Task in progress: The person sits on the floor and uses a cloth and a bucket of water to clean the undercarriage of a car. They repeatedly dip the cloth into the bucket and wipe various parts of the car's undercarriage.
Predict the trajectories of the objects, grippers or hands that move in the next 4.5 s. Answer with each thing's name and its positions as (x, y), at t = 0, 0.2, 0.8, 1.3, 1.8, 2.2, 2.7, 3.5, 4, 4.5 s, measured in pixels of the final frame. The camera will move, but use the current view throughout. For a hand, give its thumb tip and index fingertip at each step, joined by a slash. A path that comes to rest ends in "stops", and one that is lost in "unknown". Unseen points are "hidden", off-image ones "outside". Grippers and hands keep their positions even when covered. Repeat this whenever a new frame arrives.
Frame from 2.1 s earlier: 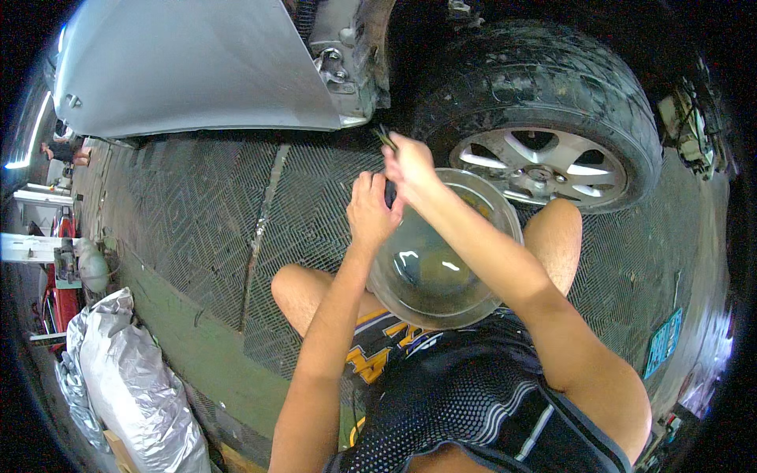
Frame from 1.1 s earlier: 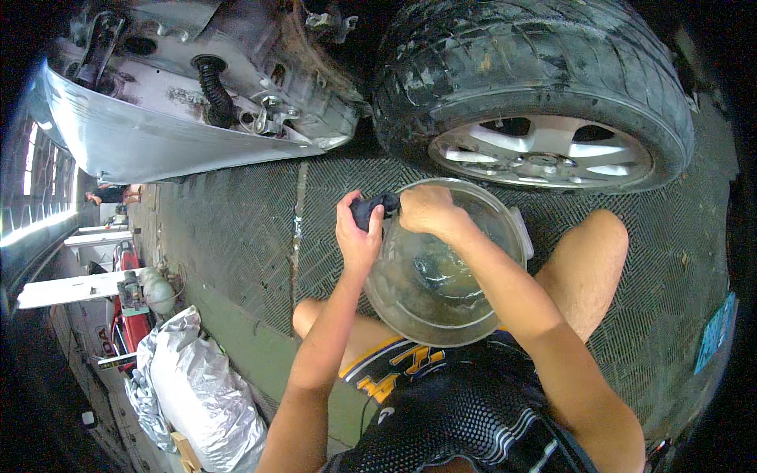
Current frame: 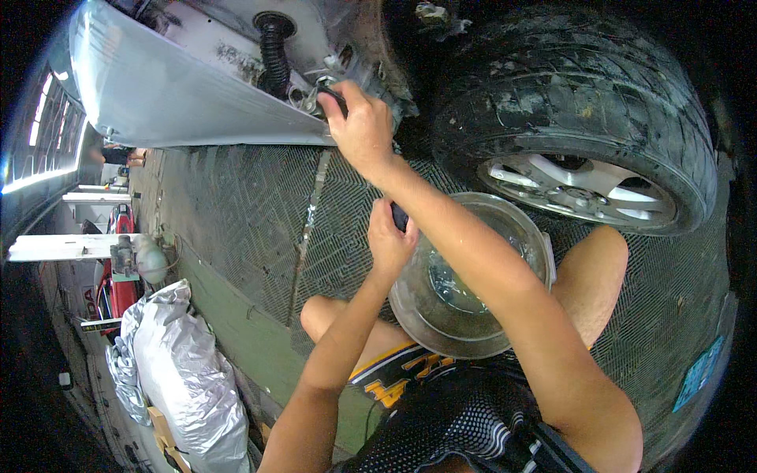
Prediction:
dark navy cloth: (400, 216) (409, 207) (419, 206) (413, 206) stops
small dark piece of sandpaper: (335, 99) (319, 77) (323, 79) (326, 80) (313, 73) (352, 110) (306, 75) hidden hidden hidden
right hand: (324, 97)/(333, 90) (323, 94)/(311, 80) (330, 97)/(335, 96) (347, 95)/(341, 88) (316, 81)/(313, 66) (359, 103)/(355, 102) (326, 89)/(321, 83) (308, 84)/(301, 82) (285, 79)/(284, 76) (324, 85)/(314, 82)

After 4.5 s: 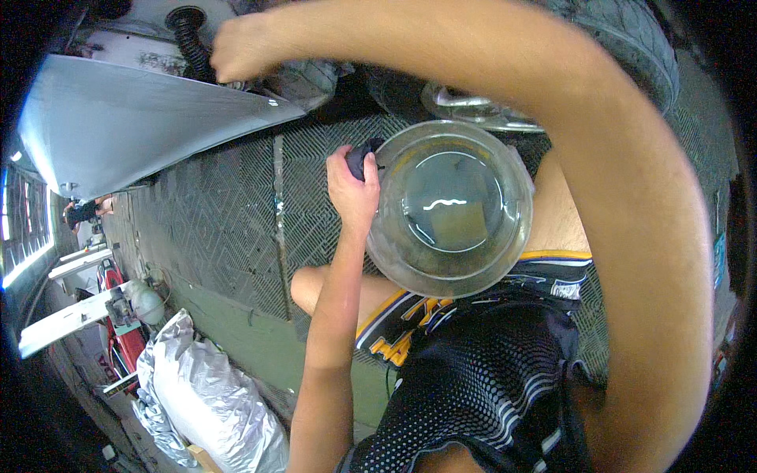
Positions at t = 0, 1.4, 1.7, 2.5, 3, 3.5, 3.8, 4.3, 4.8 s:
dark navy cloth: (360, 158) (236, 75) (337, 180) hidden hidden hidden hidden hidden hidden
small dark piece of sandpaper: hidden hidden hidden hidden (231, 74) (219, 79) (221, 88) (213, 83) (211, 77)
left hand: (369, 155)/(348, 147) (241, 76)/(224, 68) (343, 174)/(327, 176) (348, 174)/(344, 179) (356, 187)/(339, 178) (350, 172)/(346, 177) stops
right hand: (245, 69)/(235, 69) (245, 94)/(241, 87) (236, 88)/(231, 91) (215, 115)/(219, 122) (233, 72)/(244, 78) (222, 79)/(228, 80) (220, 93)/(219, 88) (219, 86)/(217, 82) (210, 85)/(214, 79)

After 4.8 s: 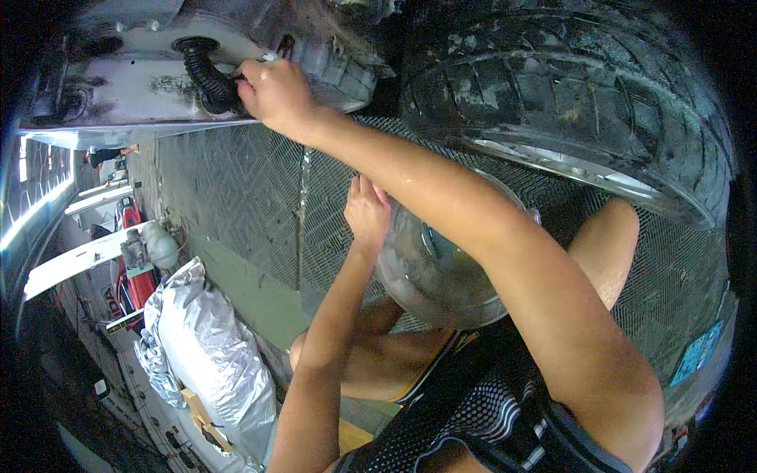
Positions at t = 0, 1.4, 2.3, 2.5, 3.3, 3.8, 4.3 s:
dark navy cloth: hidden hidden hidden hidden (231, 101) (362, 219) (364, 214)
small dark piece of sandpaper: (239, 80) (239, 97) (355, 137) (353, 141) (337, 133) (215, 105) (253, 96)
left hand: (377, 181)/(373, 185) (376, 184)/(371, 183) (467, 239)/(461, 224) (486, 237)/(483, 221) (216, 115)/(218, 90) (372, 213)/(358, 209) (370, 202)/(361, 204)
right hand: (238, 90)/(241, 82) (240, 101)/(244, 91) (348, 137)/(351, 129) (346, 144)/(349, 138) (327, 139)/(324, 124) (216, 116)/(213, 96) (270, 92)/(258, 89)

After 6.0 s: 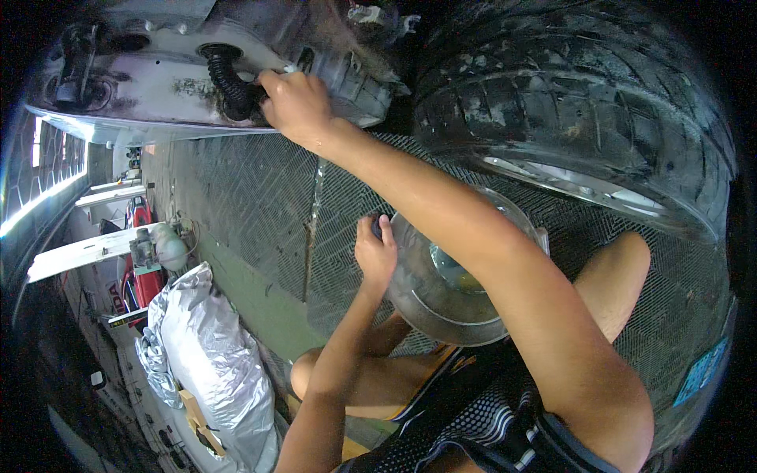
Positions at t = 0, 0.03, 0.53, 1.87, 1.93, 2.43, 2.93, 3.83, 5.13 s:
dark navy cloth: (376, 227) (376, 227) (373, 224) (462, 240) (463, 249) (429, 289) (324, 317) (140, 342) (134, 324)
small dark piece of sandpaper: (263, 96) (260, 96) (260, 111) (395, 150) (376, 157) (391, 154) hidden hidden hidden
left hand: (383, 218)/(375, 219) (383, 217)/(375, 219) (381, 214)/(374, 215) (469, 249)/(470, 229) (476, 257)/(480, 238) (442, 297)/(454, 287) (220, 133)/(226, 119) (150, 342)/(142, 341) (143, 331)/(140, 329)
right hand: (261, 100)/(265, 93) (259, 101)/(263, 93) (260, 119)/(263, 106) (393, 152)/(398, 144) (376, 160)/(381, 152) (376, 152)/(371, 140) (260, 108)/(269, 101) (223, 104)/(246, 104) (191, 123)/(211, 112)

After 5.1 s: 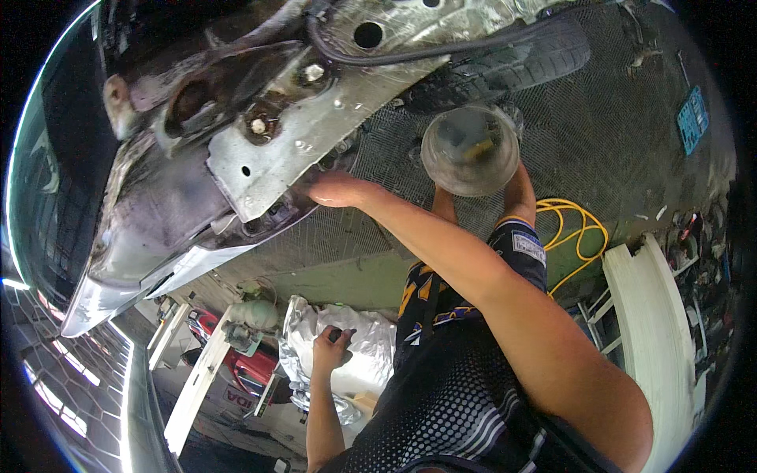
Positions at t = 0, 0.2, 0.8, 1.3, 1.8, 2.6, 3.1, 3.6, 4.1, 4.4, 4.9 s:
dark navy cloth: (336, 336) (330, 338) (331, 339) (337, 339) (336, 346) (348, 341) (342, 339) (353, 278) hidden hidden hidden
left hand: (346, 332)/(340, 336) (340, 329)/(336, 335) (340, 329)/(334, 332) (348, 331)/(342, 334) (346, 337)/(339, 342) (357, 336)/(352, 341) (352, 331)/(347, 336) (353, 284)/(354, 268) (344, 182)/(339, 177) (333, 169)/(329, 170) (350, 198)/(339, 195)
right hand: (304, 191)/(299, 180) (297, 186)/(294, 172) (288, 165)/(285, 150) (277, 169)/(280, 156) (319, 177)/(325, 170) (354, 175)/(346, 173) (356, 175)/(350, 172) (349, 161)/(346, 159) (349, 175)/(347, 166) (350, 168)/(349, 163) (340, 187)/(329, 184)

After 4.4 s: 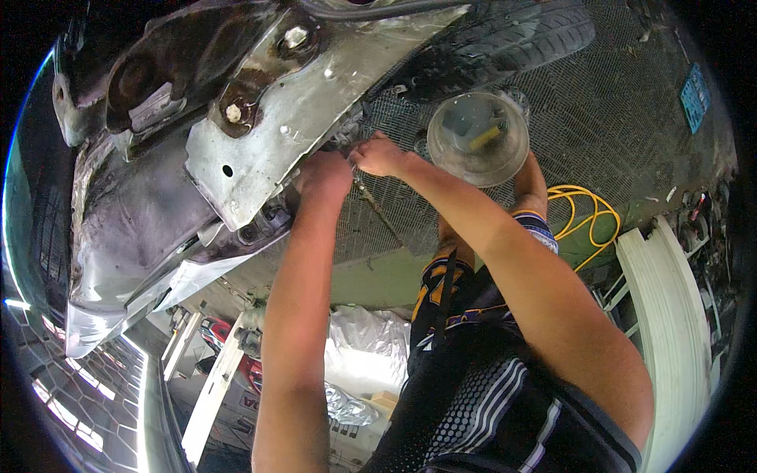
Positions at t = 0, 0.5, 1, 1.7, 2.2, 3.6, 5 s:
dark navy cloth: hidden hidden (349, 315) (346, 323) (344, 320) (356, 320) (400, 306)
left hand: (334, 167)/(330, 169) (354, 197)/(343, 195) (353, 311)/(344, 314) (353, 318)/(347, 324) (353, 315)/(347, 320) (363, 316)/(360, 315) (412, 309)/(408, 306)
right hand: (353, 166)/(352, 160) (344, 186)/(332, 184) (334, 210)/(326, 207) (345, 213)/(336, 207) (361, 167)/(356, 166) (341, 185)/(335, 181) (335, 119)/(331, 118)

